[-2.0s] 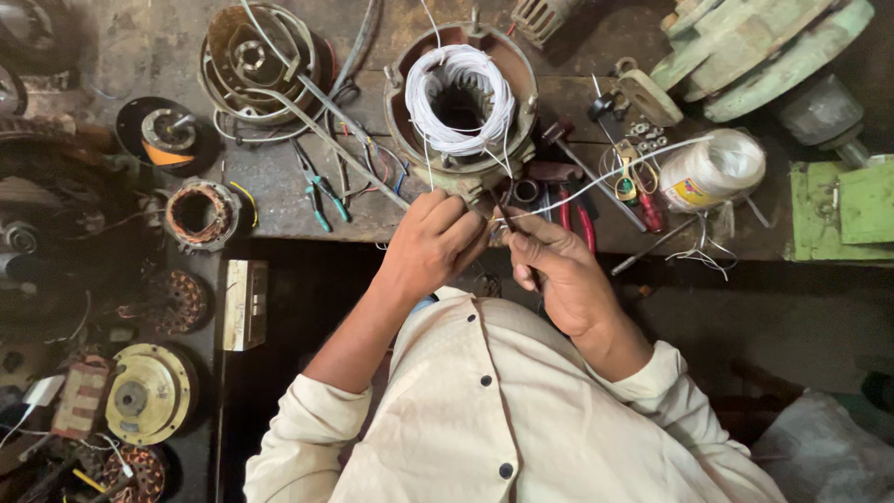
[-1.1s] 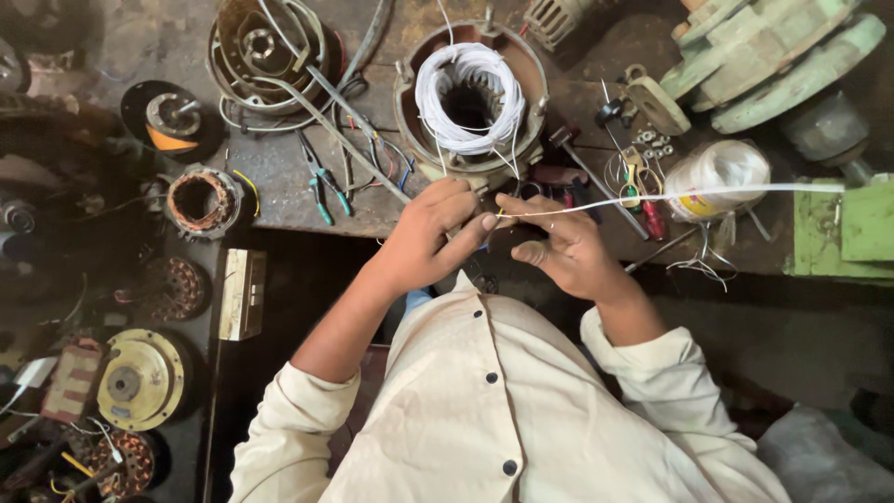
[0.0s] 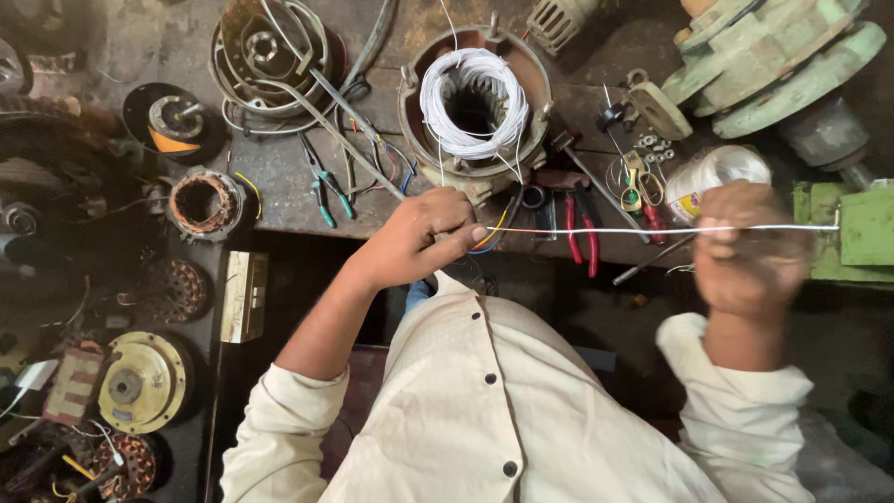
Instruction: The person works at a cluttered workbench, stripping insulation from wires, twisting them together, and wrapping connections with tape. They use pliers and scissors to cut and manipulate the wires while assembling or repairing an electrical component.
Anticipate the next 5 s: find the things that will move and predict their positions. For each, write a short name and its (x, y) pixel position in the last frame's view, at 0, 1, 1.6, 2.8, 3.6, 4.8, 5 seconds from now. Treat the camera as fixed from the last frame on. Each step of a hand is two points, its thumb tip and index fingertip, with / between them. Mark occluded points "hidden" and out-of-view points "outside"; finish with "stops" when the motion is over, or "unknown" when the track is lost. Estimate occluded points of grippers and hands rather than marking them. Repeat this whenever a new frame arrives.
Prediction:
white winding lead wire: (497, 229) (466, 204) (494, 194) (498, 193) (502, 209) (505, 209) (503, 201)
grey cable with yellow, blue and red cores: (377, 175) (364, 154) (370, 167) (377, 152) (380, 158) (379, 165) (372, 161)
thin dark stripping blade: hidden hidden hidden hidden (649, 196) (623, 186) (583, 196)
left hand: (481, 234)/(453, 238) (446, 214)/(426, 218) (480, 208)/(475, 198) (484, 209)/(465, 207) (487, 214)/(469, 209) (490, 215)/(466, 214) (489, 208)/(465, 205)
right hand: (689, 249)/(704, 219) (784, 251)/(792, 219) (522, 246)/(504, 212) (639, 220)/(627, 161) (655, 238)/(641, 203) (637, 208)/(611, 166) (529, 242)/(523, 199)

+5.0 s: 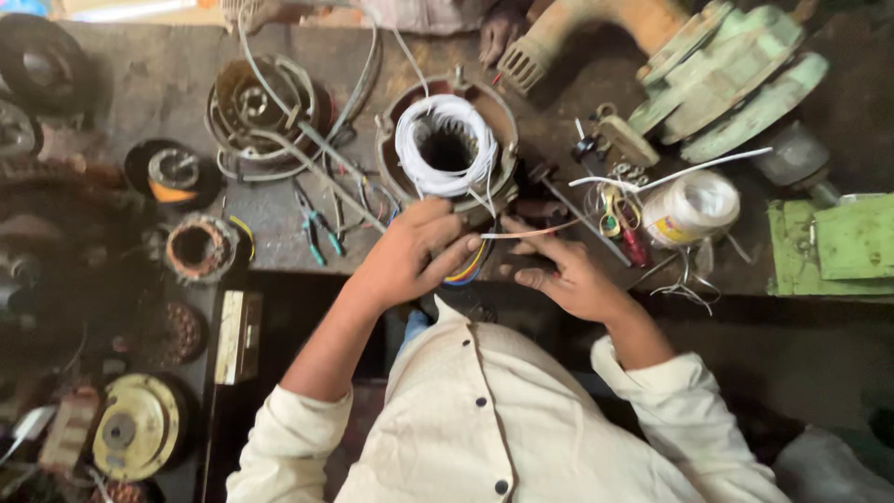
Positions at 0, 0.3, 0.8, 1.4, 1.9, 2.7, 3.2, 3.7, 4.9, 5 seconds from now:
white winding lead wire: (489, 236) (484, 239) (487, 233) (498, 239) (475, 219) (475, 219) (475, 219) (464, 223) (448, 243) (455, 229)
grey cable with yellow, blue and red cores: (360, 210) (357, 211) (358, 210) (372, 205) (351, 183) (375, 248) (354, 258) (323, 229) (303, 217) (308, 204)
thin dark stripping blade: (561, 230) (499, 251) (511, 236) (526, 219) (576, 272) (545, 180) (545, 180) hidden hidden hidden
left hand: (475, 245)/(452, 244) (476, 248)/(456, 245) (474, 245)/(444, 245) (485, 245)/(466, 240) (442, 247)/(417, 192) (448, 303)/(439, 294) (448, 296)/(450, 290) (427, 270)/(429, 275) (428, 273)/(430, 260) (431, 264)/(435, 246)
right hand: (517, 273)/(508, 232) (495, 271)/(486, 238) (613, 266)/(601, 233) (522, 238)/(509, 201) (578, 257)/(574, 240) (502, 279)/(494, 257) (466, 283)/(453, 264) (501, 234)/(496, 216) (447, 302)/(450, 292) (447, 295)/(451, 286)

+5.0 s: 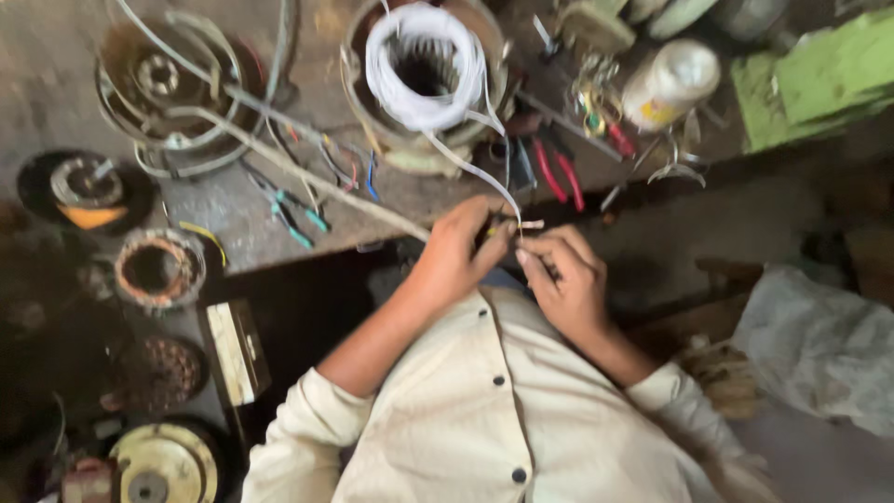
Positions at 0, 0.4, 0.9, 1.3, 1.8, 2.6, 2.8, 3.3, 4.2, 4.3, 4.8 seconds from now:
white winding lead wire: (496, 189) (485, 215) (483, 208) (495, 216) (491, 221) (491, 218) (494, 219) (493, 215) (490, 212) (489, 211) (482, 201)
grey cable with yellow, blue and red cores: (377, 210) (379, 232) (393, 237) (396, 228) (392, 230) (401, 234) (408, 238) (417, 232) (430, 231) (426, 229) (421, 228)
left hand: (509, 232)/(507, 212) (509, 255)/(507, 242) (522, 260)/(524, 250) (517, 248)/(500, 237) (517, 255)/(518, 245) (518, 250)/(513, 245) (521, 252)/(516, 247) (527, 252)/(520, 247) (530, 236)/(525, 220) (530, 236)/(523, 223) (530, 234)/(521, 231)
right hand: (523, 257)/(525, 247) (536, 276)/(526, 262) (527, 233)/(523, 230) (553, 241)/(555, 235) (544, 244)/(545, 236) (540, 301)/(542, 304) (546, 228)/(561, 228) (550, 218)/(551, 219) (564, 279)/(561, 273) (558, 283)/(554, 273) (556, 214)/(554, 213)

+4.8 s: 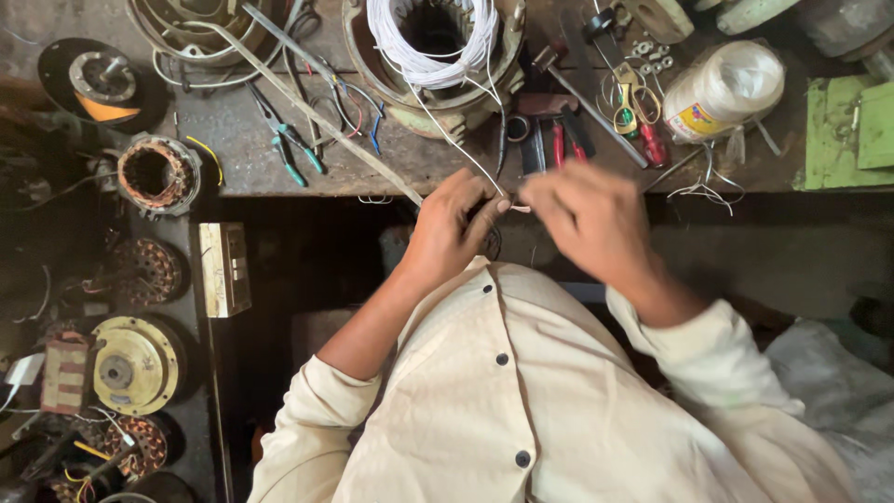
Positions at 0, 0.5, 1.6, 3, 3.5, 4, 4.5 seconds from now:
white winding lead wire: (472, 161) (474, 164) (451, 131) (472, 159) (462, 154) (454, 144) (453, 139)
grey cable with yellow, blue and red cores: (377, 165) (383, 162) (421, 128) hidden (363, 155) (360, 156) (353, 155)
left hand: (505, 206)/(497, 200) (499, 206)/(497, 189) (480, 181)/(479, 176) (494, 197)/(495, 184) (481, 194)/(475, 184) (480, 188)/(472, 184) (474, 185)/(463, 180)
right hand: (534, 190)/(533, 188) (544, 183)/(548, 179) (485, 228)/(488, 223) (519, 263)/(514, 260) (490, 251)/(487, 242) (501, 229)/(500, 227) (491, 234)/(494, 244)

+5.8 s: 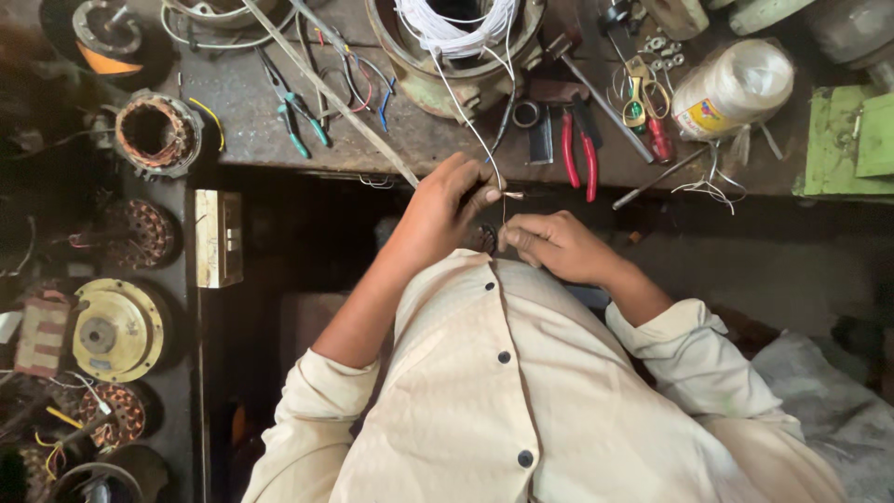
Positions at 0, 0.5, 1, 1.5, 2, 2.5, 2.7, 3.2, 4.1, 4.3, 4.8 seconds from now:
right hand: (509, 234)/(507, 245) (501, 208)/(500, 217) (493, 214)/(494, 239) (526, 169)/(524, 166) (507, 189)/(507, 196) (520, 222)/(516, 213) (508, 184)/(508, 195) (492, 208)/(490, 224) (500, 207)/(495, 231) (535, 211)/(532, 210) (531, 221)/(528, 221)

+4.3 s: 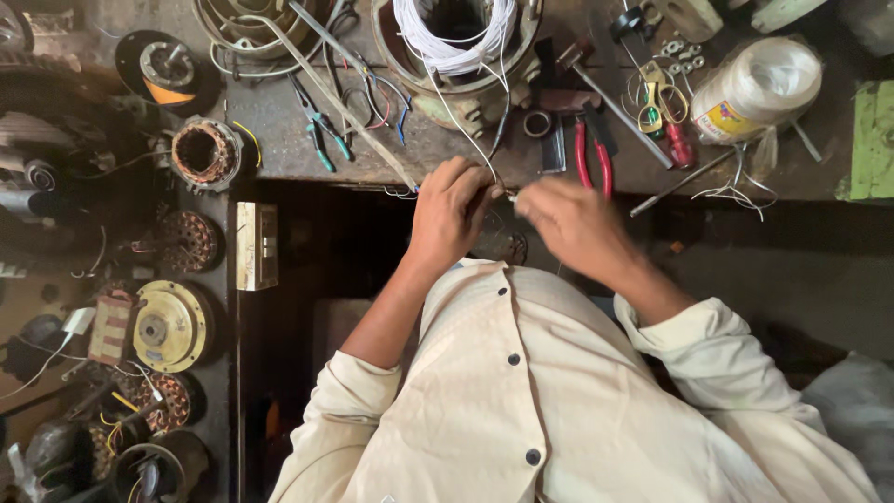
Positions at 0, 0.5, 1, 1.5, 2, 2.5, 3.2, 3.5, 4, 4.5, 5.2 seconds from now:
red-handled combination pliers: (591, 151) (591, 151) (591, 151) (600, 115) (616, 128) (590, 221) (584, 202) (648, 214) (672, 203) (713, 206) (593, 172)
teal-handled needle-nose pliers: (319, 126) (319, 126) (319, 126) (319, 126) (292, 101) (277, 117) (409, 124) (490, 61) (410, 222) (469, 221) (485, 179)
white winding lead wire: (476, 148) (481, 150) (469, 140) (475, 123) stops
grey cable with yellow, blue and red cores: (384, 154) (391, 152) (384, 137) (391, 122) stops
left hand: (497, 194)/(493, 184) (498, 193)/(492, 183) (489, 188)/(480, 180) (390, 141)/(379, 127) (318, 114)/(285, 108) (274, 105)/(290, 115) (442, 156)/(445, 118) (503, 104)/(491, 80) (433, 240)/(421, 229) (469, 228)/(472, 237) (490, 204)/(475, 210)
right hand: (533, 208)/(532, 208) (528, 217)/(528, 218) (528, 196)/(539, 165) (588, 157)/(607, 142) (630, 125)/(620, 128) (567, 232)/(570, 230) (564, 208)/(576, 223) (627, 223)/(635, 235) (637, 227)/(660, 232) (673, 216)/(693, 209) (591, 199)/(602, 184)

